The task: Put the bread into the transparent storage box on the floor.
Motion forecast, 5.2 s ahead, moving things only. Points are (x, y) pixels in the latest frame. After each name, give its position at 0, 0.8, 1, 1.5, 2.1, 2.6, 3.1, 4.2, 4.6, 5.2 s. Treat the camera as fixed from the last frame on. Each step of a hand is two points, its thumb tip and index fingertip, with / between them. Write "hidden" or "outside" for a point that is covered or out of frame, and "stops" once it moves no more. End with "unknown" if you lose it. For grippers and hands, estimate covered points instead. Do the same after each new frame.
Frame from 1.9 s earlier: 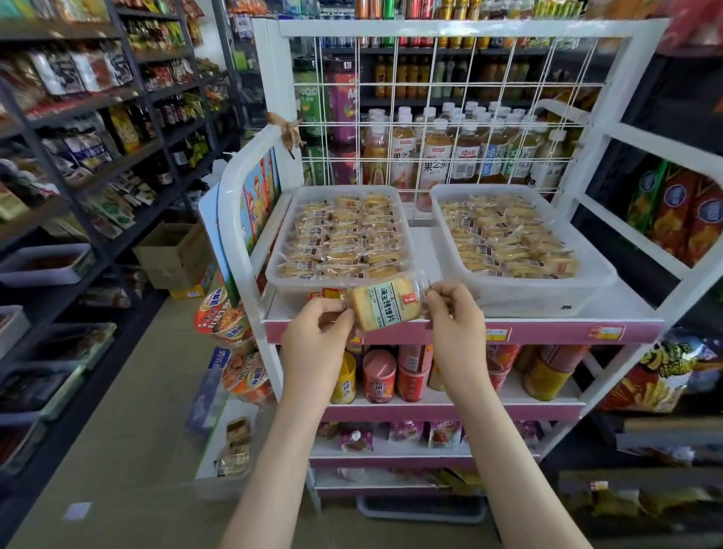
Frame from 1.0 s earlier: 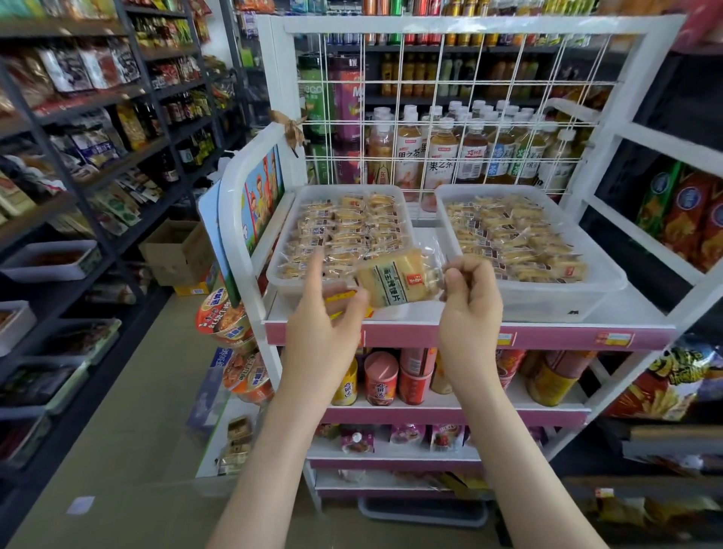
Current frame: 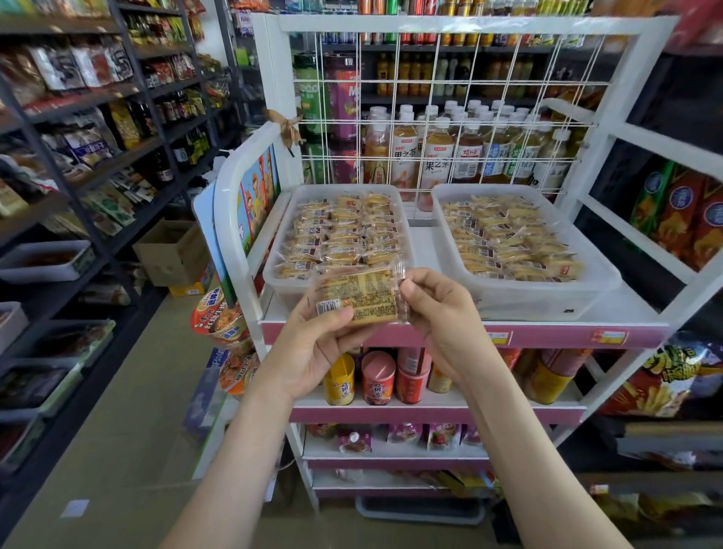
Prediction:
wrapped bread with pale green label: (360, 295) (363, 266) (403, 238) (396, 254) (387, 268) stops
wrapped bread with tan label: hidden hidden hidden hidden hidden (389, 263) (384, 256) (423, 359) (443, 539) outside
left hand: (365, 310)/(357, 273) (384, 292)/(373, 230) (382, 299)/(397, 215) (361, 275)/(367, 272) (363, 261)/(356, 265) (381, 267)/(354, 234) (374, 271)/(342, 265) (373, 356)/(379, 349) (380, 529)/(385, 540) outside
right hand: (399, 285)/(394, 284) (366, 288)/(376, 245) (391, 251)/(397, 227) (400, 255)/(388, 224) (391, 243)/(385, 253) (385, 260)/(379, 256) (394, 238)/(396, 235) (481, 341)/(468, 345) (496, 517)/(487, 525) (475, 538)/(457, 544)

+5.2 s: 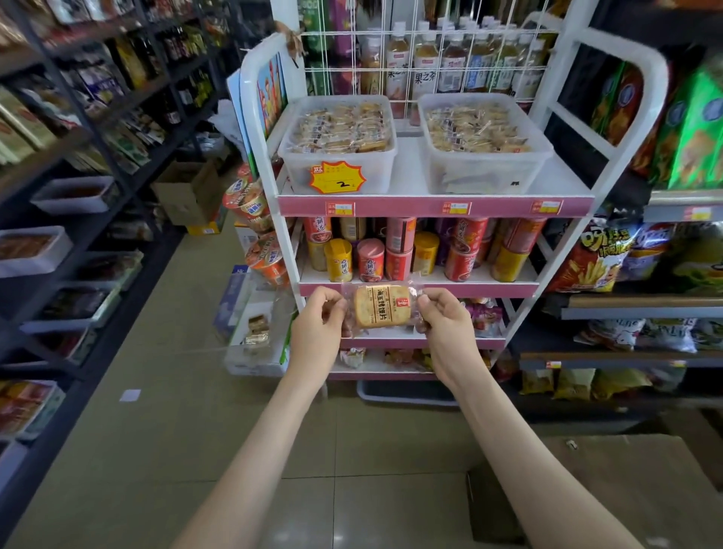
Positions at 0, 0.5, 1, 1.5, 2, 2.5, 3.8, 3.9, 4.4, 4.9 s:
wrapped bread with tan label: (383, 306) (363, 286) (367, 290) (367, 292) (380, 272) (406, 154) (372, 154) stops
left hand: (341, 300)/(346, 304) (389, 298)/(370, 279) (370, 297)/(366, 281) (364, 297)/(369, 278) (380, 276)/(380, 260) (366, 180)/(381, 146) (344, 148)/(344, 127) (353, 132)/(346, 122) (368, 148)/(346, 125) (368, 148)/(347, 126)
right hand: (421, 297)/(409, 301) (374, 316)/(356, 305) (415, 298)/(405, 277) (421, 283)/(409, 292) (427, 267)/(426, 261) (407, 156)/(400, 148) (370, 140)/(362, 139) (366, 138)/(358, 140) (377, 134)/(372, 130) (371, 139)/(369, 135)

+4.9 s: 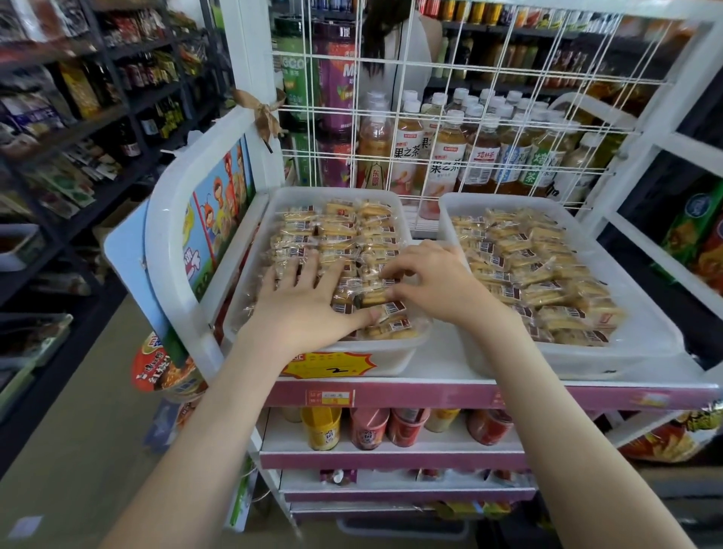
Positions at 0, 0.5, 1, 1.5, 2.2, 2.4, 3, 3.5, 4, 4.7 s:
wrapped bread with tan label: (376, 294) (376, 293) (376, 294) (413, 250) outside outside outside outside outside outside
left hand: (381, 310)/(343, 253) (381, 310)/(342, 254) (381, 309)/(342, 253) (382, 312)/(344, 256) outside/(409, 542) outside outside outside outside outside
right hand: (382, 282)/(378, 271) (379, 286)/(371, 261) (385, 289)/(371, 269) (442, 244)/(431, 215) (543, 540)/outside outside outside outside outside outside

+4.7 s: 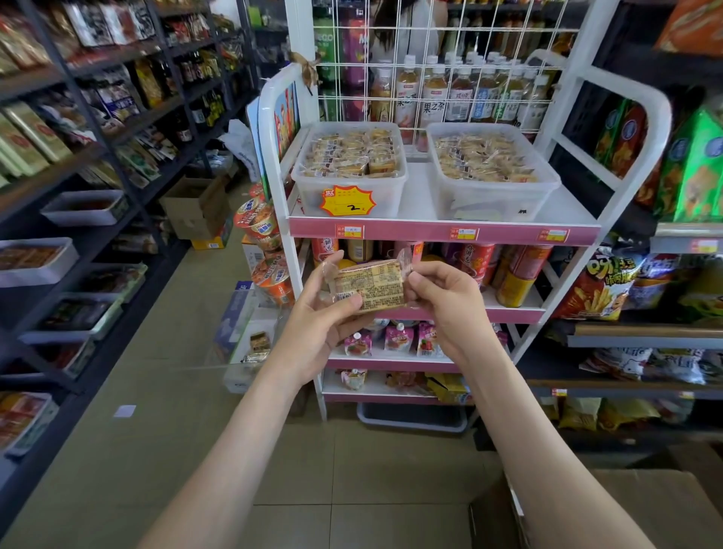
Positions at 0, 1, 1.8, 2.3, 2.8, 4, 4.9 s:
wrapped bread with tan label: (369, 286) (404, 134) (384, 160) stops
wrapped bread with pale green label: hidden hidden hidden hidden (381, 166) (404, 176) (375, 278)
left hand: (362, 301)/(349, 255) (382, 180)/(382, 132) (369, 171)/(358, 153) (379, 163)/(364, 145) (372, 162)/(360, 146) (385, 182)/(376, 170) (337, 282)/(336, 284)
right hand: (410, 280)/(402, 275) (403, 142)/(399, 133) (386, 166)/(371, 152) (378, 153)/(370, 155) (378, 161)/(374, 155) (426, 160)/(427, 153) (418, 264)/(408, 272)

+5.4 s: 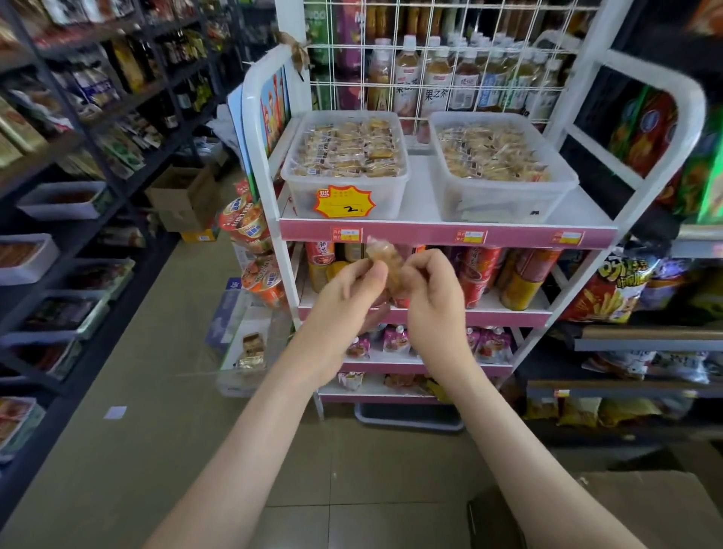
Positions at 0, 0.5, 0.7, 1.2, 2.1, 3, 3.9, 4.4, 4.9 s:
wrapped bread with pale green label: (385, 266) (369, 257) (375, 263) (397, 261) (384, 139) (381, 162) (381, 162) (381, 162) hidden
wrapped bread with tan label: hidden hidden hidden hidden hidden (380, 148) (377, 148) (397, 104) (430, 230)
left hand: (390, 264)/(385, 260) (363, 261)/(366, 244) (363, 269)/(371, 249) (390, 264)/(393, 249) (364, 190)/(343, 159) (365, 189)/(351, 160) (362, 189)/(343, 173) (364, 175)/(346, 167) (396, 239)/(400, 232)
right hand: (409, 267)/(400, 274) (414, 246)/(414, 239) (416, 253)/(409, 247) (438, 256)/(433, 243) (391, 138)/(388, 114) (386, 143)/(383, 141) (378, 135)/(374, 140) (424, 73)/(419, 76) (469, 207)/(460, 205)

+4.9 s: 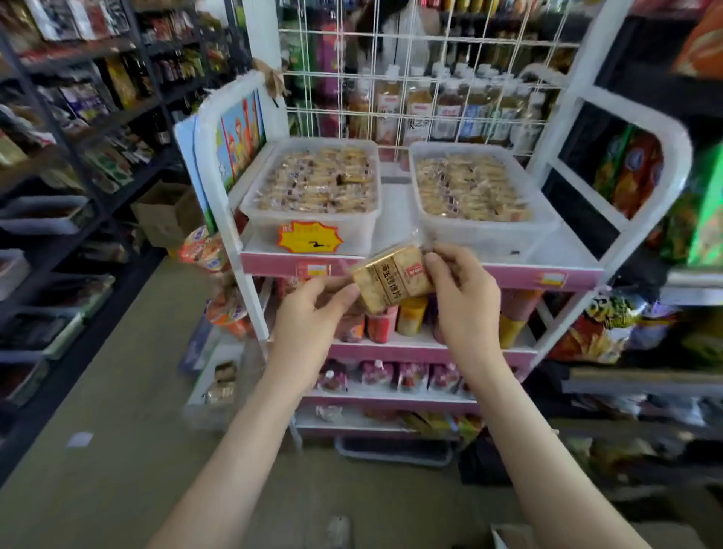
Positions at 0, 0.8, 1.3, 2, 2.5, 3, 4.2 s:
wrapped bread with tan label: (390, 277) (346, 382) (274, 385) (289, 417) (321, 413) (401, 315) (352, 178)
left hand: (352, 285)/(357, 278) (284, 380)/(298, 390) (303, 410)/(318, 351) (251, 438)/(280, 385) (297, 436)/(305, 379) (344, 293)/(398, 281) (336, 208)/(326, 207)
right hand: (433, 253)/(424, 250) (410, 364)/(394, 393) (293, 407)/(282, 394) (355, 402)/(345, 387) (387, 396)/(383, 391) (368, 352)/(402, 269) (348, 183)/(343, 167)

